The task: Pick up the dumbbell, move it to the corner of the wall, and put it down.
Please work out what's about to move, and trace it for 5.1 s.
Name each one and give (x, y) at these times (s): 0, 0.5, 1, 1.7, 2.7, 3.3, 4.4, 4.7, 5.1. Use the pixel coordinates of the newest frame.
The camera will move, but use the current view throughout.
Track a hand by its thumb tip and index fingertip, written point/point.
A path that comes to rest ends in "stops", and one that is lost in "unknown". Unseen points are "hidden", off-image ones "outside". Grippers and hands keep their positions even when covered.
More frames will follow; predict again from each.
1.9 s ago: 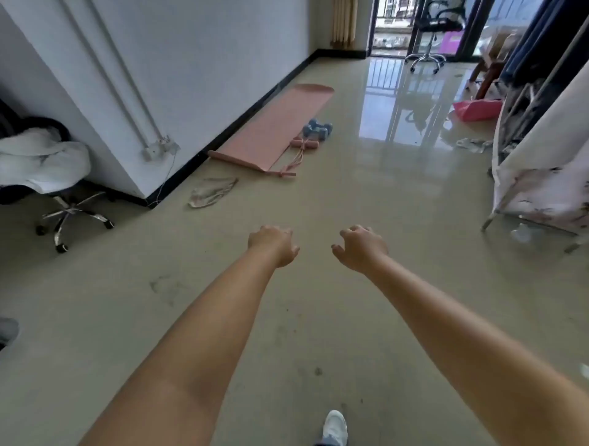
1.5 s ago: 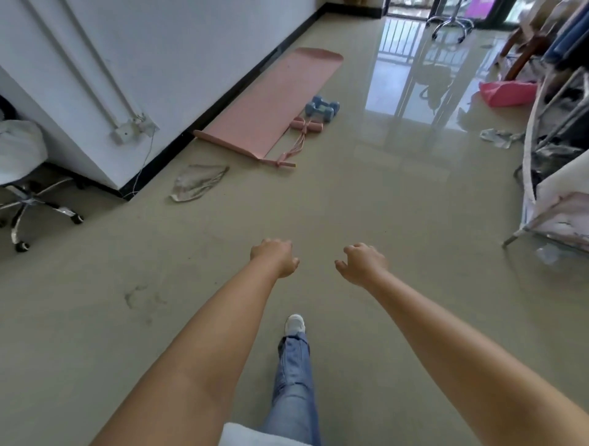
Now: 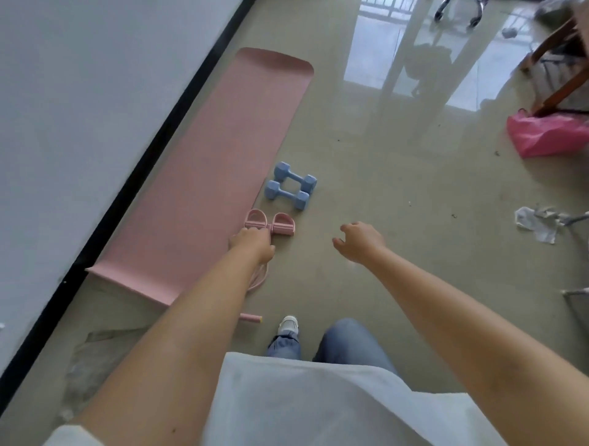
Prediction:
blue dumbbell: (287, 195) (287, 195) (287, 195) (282, 195) (311, 155) (344, 68) outside outside outside
blue dumbbell: (295, 177) (295, 177) (295, 177) (292, 177) (332, 135) (385, 53) outside outside outside
left hand: (272, 243)/(262, 233) (306, 135)/(295, 141) (284, 134)/(277, 142) (287, 190)/(283, 200) (311, 151)/(303, 158) (347, 64)/(337, 69) outside outside outside
right hand: (336, 236)/(344, 231) (339, 116)/(341, 120) (305, 112)/(307, 116) (293, 180)/(295, 179) (329, 139)/(330, 137) (379, 59)/(381, 57) outside outside outside

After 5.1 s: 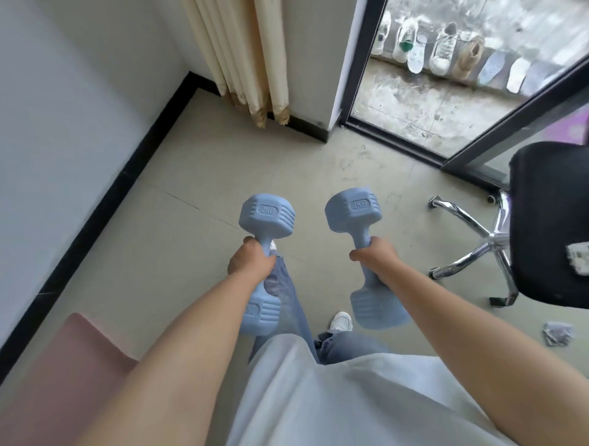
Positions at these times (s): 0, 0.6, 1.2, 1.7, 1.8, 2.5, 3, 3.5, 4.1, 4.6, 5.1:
blue dumbbell: (262, 262) (231, 148) (252, 162) (262, 158) (261, 158) (261, 156) (260, 157) (275, 158) (290, 160) stops
blue dumbbell: (365, 256) (316, 115) (310, 150) (305, 149) (303, 146) (296, 137) stops
left hand: (271, 253)/(253, 249) (242, 132)/(226, 127) (261, 159)/(259, 152) (265, 159)/(270, 154) (264, 160)/(269, 154) (262, 155)/(265, 152) (260, 154)/(265, 153) (275, 156)/(280, 155) (289, 157)/(294, 155) stops
right hand: (352, 256)/(358, 253) (311, 136)/(316, 133) (310, 163)/(313, 160) (305, 155)/(307, 155) (304, 152)/(305, 151) (298, 140)/(298, 137) (299, 142)/(300, 137) (323, 146)/(326, 141) (322, 149)/(324, 144) stops

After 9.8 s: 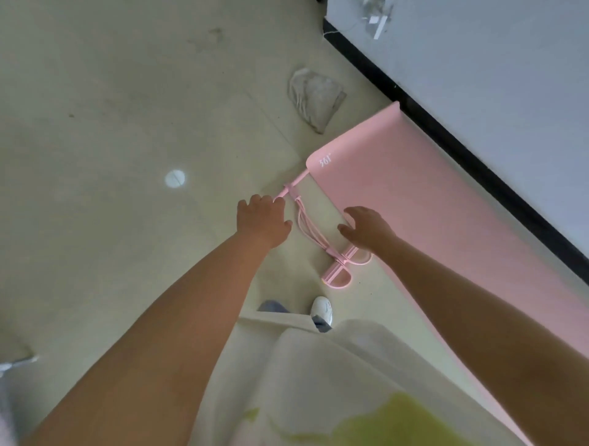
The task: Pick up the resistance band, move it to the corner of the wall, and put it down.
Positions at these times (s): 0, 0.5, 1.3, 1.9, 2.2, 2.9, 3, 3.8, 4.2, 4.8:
pink pedal resistance band: (315, 232) (315, 232) (310, 229) (311, 234) (342, 229) (423, 324) (443, 359) outside outside hidden
left hand: (289, 214)/(275, 201) (295, 153)/(297, 149) (293, 201)/(299, 197) (299, 215)/(303, 215) (318, 206)/(326, 209) (400, 265)/(407, 272) (421, 293)/(428, 300) outside outside unknown
right hand: (338, 224)/(344, 207) (333, 207)/(341, 209) (326, 255)/(333, 249) (321, 244)/(323, 247) (341, 246)/(341, 251) (391, 350)/(385, 355) (401, 382)/(394, 387) outside outside unknown

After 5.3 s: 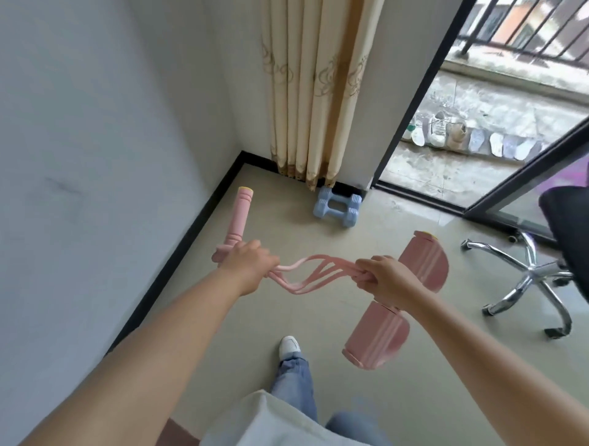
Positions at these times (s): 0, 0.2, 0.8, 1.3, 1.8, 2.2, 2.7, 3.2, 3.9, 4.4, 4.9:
pink pedal resistance band: (315, 273) (314, 230) (315, 186) (293, 216) (296, 220) (294, 214) (295, 207) (294, 209) (287, 207) stops
left hand: (258, 259)/(274, 259) (265, 207)/(280, 213) (288, 164)/(294, 174) (285, 205)/(287, 209) (294, 202)/(296, 203) (295, 194)/(298, 193) (293, 192)/(295, 189) (286, 198)/(289, 193) (281, 190)/(282, 183) (257, 164)/(251, 157) (207, 221)/(189, 220)
right hand: (357, 279)/(363, 281) (354, 231)/(357, 230) (340, 180)/(339, 182) (304, 213)/(306, 215) (309, 211)/(310, 216) (305, 216)/(306, 220) (306, 201)/(308, 201) (305, 208)/(307, 207) (294, 199)/(300, 196) (274, 161)/(278, 156) (229, 205)/(224, 197)

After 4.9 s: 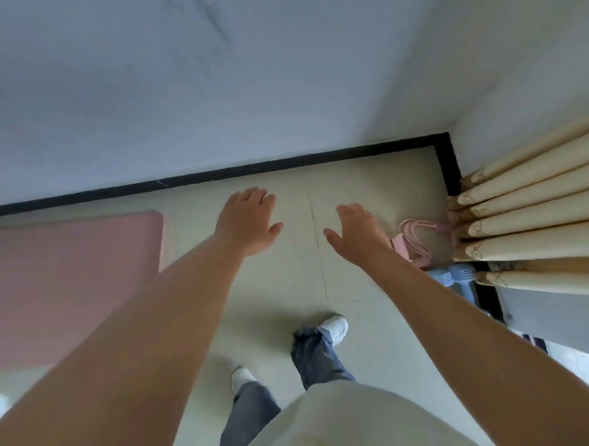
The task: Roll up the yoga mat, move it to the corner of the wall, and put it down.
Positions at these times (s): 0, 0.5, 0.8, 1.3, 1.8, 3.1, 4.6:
pink yoga mat: (74, 280) (74, 280) (74, 280) (74, 280) (74, 280) (83, 293) (39, 309)
left hand: (281, 219)/(272, 191) outside outside outside outside (106, 309)/(111, 306) (80, 308)/(88, 296)
right hand: (325, 226)/(337, 204) outside/(59, 420) outside outside outside (134, 304)/(141, 309) (91, 316)/(88, 310)

